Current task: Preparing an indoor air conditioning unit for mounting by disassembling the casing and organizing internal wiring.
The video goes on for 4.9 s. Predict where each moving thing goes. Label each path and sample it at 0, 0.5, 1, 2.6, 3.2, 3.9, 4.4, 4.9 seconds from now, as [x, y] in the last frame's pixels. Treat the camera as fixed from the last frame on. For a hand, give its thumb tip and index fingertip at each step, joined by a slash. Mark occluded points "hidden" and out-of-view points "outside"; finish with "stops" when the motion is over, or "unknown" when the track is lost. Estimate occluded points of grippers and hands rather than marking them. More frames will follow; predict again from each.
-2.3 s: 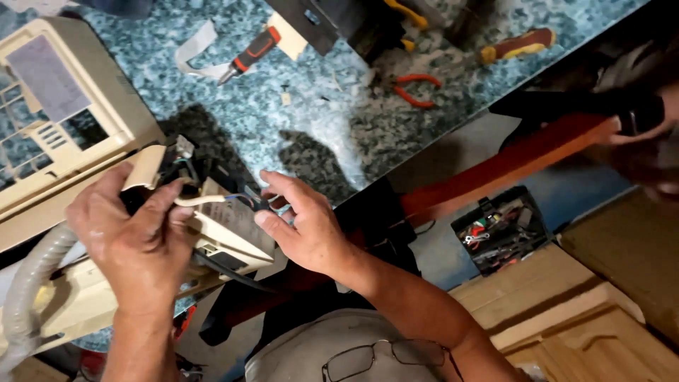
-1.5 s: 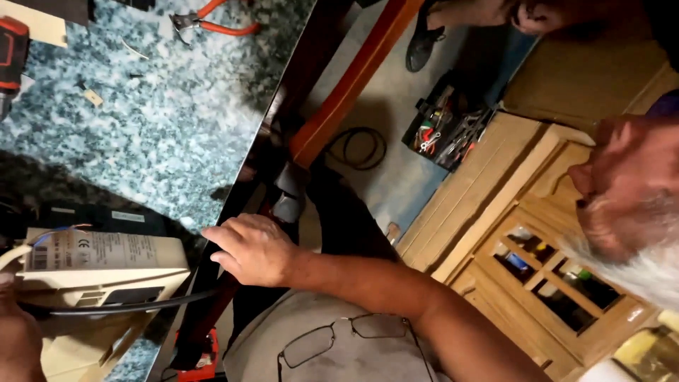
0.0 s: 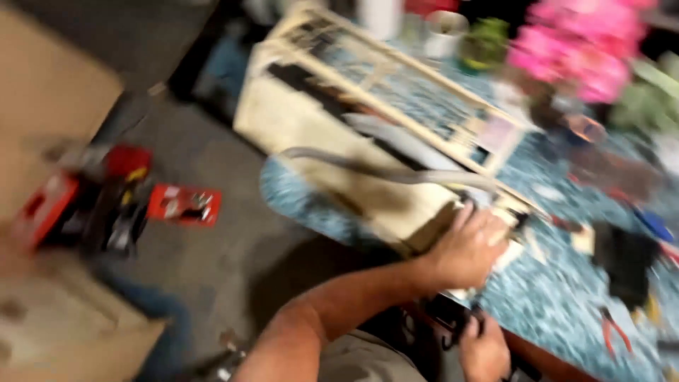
grey cable with stripped ends: hidden [225, 128] [225, 128] [213, 138] [52, 158] [34, 217] [47, 205] [56, 219]
left hand: [488, 253]/[493, 251] [254, 350]/[252, 338] [181, 272]/[178, 267] [120, 190]/[129, 202] [73, 165]/[81, 162] [1, 228]/[27, 214] outside/[31, 211] outside/[22, 224]

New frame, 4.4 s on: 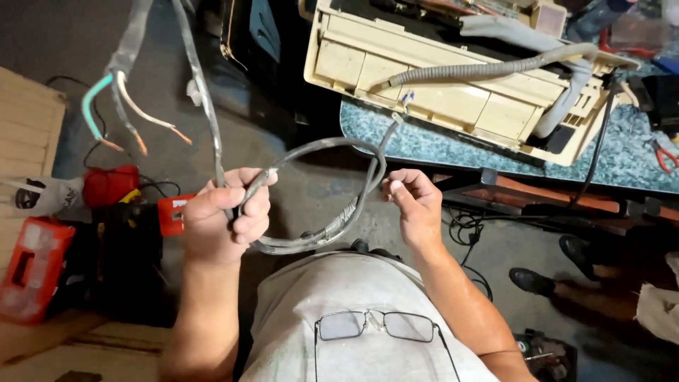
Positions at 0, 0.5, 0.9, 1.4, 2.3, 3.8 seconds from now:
grey cable with stripped ends: [278, 168] [269, 190] [253, 181] [302, 185] [527, 224] [495, 71]
left hand: [239, 198]/[271, 176] [224, 219]/[255, 199] [204, 206]/[232, 199] [250, 187]/[276, 191] [528, 233]/[539, 234] [516, 88]/[502, 74]
right hand: [392, 181]/[391, 178] [414, 153]/[406, 131] [423, 179]/[420, 165] [442, 210]/[450, 214] [586, 233]/[577, 230] outside

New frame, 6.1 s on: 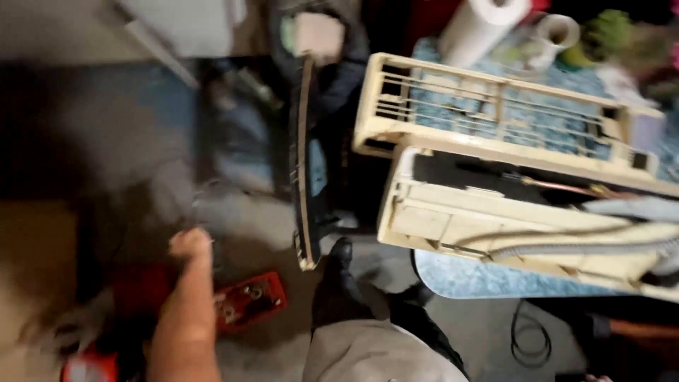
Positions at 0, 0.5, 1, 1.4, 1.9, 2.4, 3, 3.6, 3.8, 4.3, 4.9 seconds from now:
cream air conditioner body: [552, 218] [552, 218] [552, 218] [552, 218] [525, 203] [528, 204] [532, 207] [533, 204] [537, 205] stops
left hand: [175, 238]/[173, 240] [243, 169]/[240, 166] [664, 239]/[664, 243] outside outside outside outside outside outside outside outside

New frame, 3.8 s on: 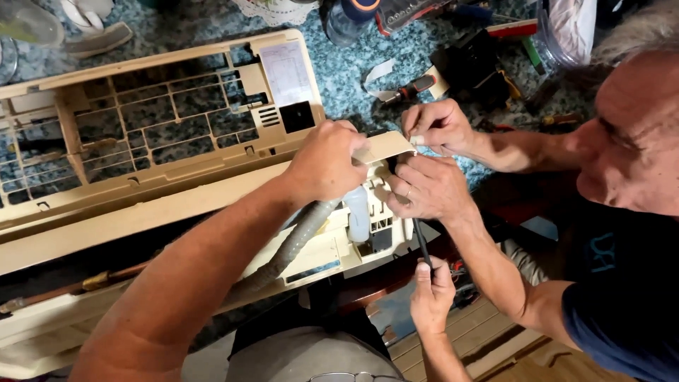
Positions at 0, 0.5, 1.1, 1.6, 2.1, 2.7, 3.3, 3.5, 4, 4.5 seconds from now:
cream air conditioner body: [191, 255] [190, 255] [193, 255] [194, 257] [197, 259] [198, 257] [196, 257] [208, 258] [235, 259] [227, 257]
left hand: [354, 166]/[344, 169] [353, 166]/[347, 172] [352, 164]/[359, 169] [348, 163]/[341, 168] [355, 165]/[353, 165] [361, 163]/[366, 143] [364, 169]/[368, 149] [368, 171]/[371, 146] [400, 157]/[404, 134] [397, 159]/[397, 130]
right hand: [425, 264]/[421, 263] [432, 268]/[425, 274] [432, 268]/[425, 274] [433, 267]/[426, 271] [430, 267]/[423, 270] [426, 265]/[416, 266] [407, 264]/[404, 261] [401, 265]/[399, 258] [402, 258]/[400, 249] [402, 252]/[400, 240]

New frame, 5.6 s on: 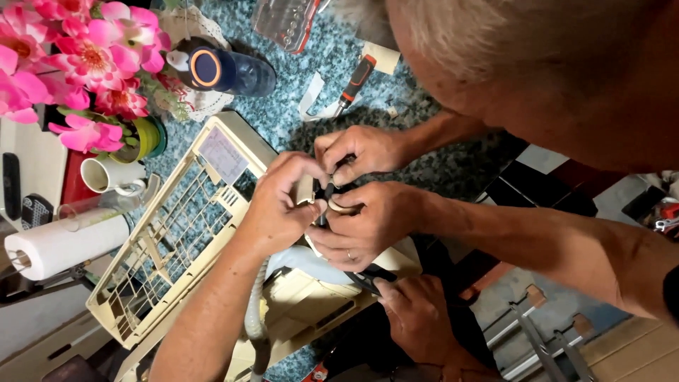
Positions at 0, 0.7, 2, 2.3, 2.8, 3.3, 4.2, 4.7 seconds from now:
left hand: [321, 204]/[324, 185] [300, 204]/[335, 188] [305, 216]/[331, 190] [305, 211]/[333, 185] [303, 215]/[324, 190] [304, 215]/[325, 189] [308, 213]/[330, 193] [307, 210]/[331, 189]

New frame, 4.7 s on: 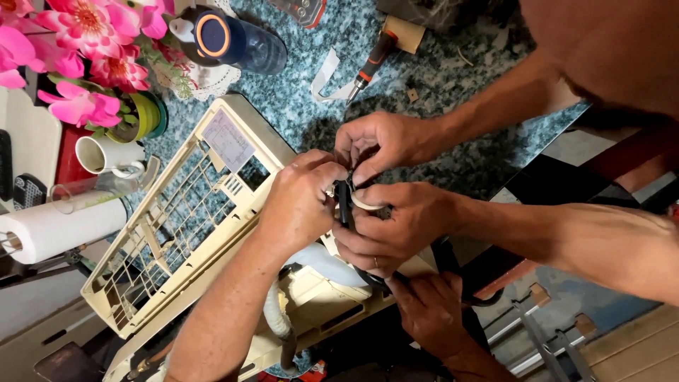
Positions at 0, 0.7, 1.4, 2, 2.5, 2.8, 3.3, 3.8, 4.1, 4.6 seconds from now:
cream air conditioner body: [258, 324] [267, 325] [272, 323] [272, 322] [259, 325] [239, 321] [207, 326] [216, 324] [219, 328] [228, 327]
black power cord: [373, 279] [375, 279] [377, 280] [376, 280] [374, 281] [377, 278] [385, 281] [392, 285] [390, 283] [389, 290]
left hand: [322, 198]/[348, 176] [316, 195]/[348, 178] [318, 197]/[335, 185] [316, 198]/[327, 195] [326, 196]/[328, 197] [325, 192]/[328, 189] [339, 178]/[340, 183] [356, 168]/[359, 167] [348, 166]/[347, 179] [351, 172]/[352, 180]
right hand: [398, 287]/[386, 277] [400, 286]/[388, 276] [400, 288]/[391, 278] [398, 286]/[389, 278] [398, 288]/[386, 279] [390, 292]/[390, 280] [389, 293]/[400, 285] [387, 296]/[401, 282] [387, 296]/[394, 285] [389, 301]/[393, 288]

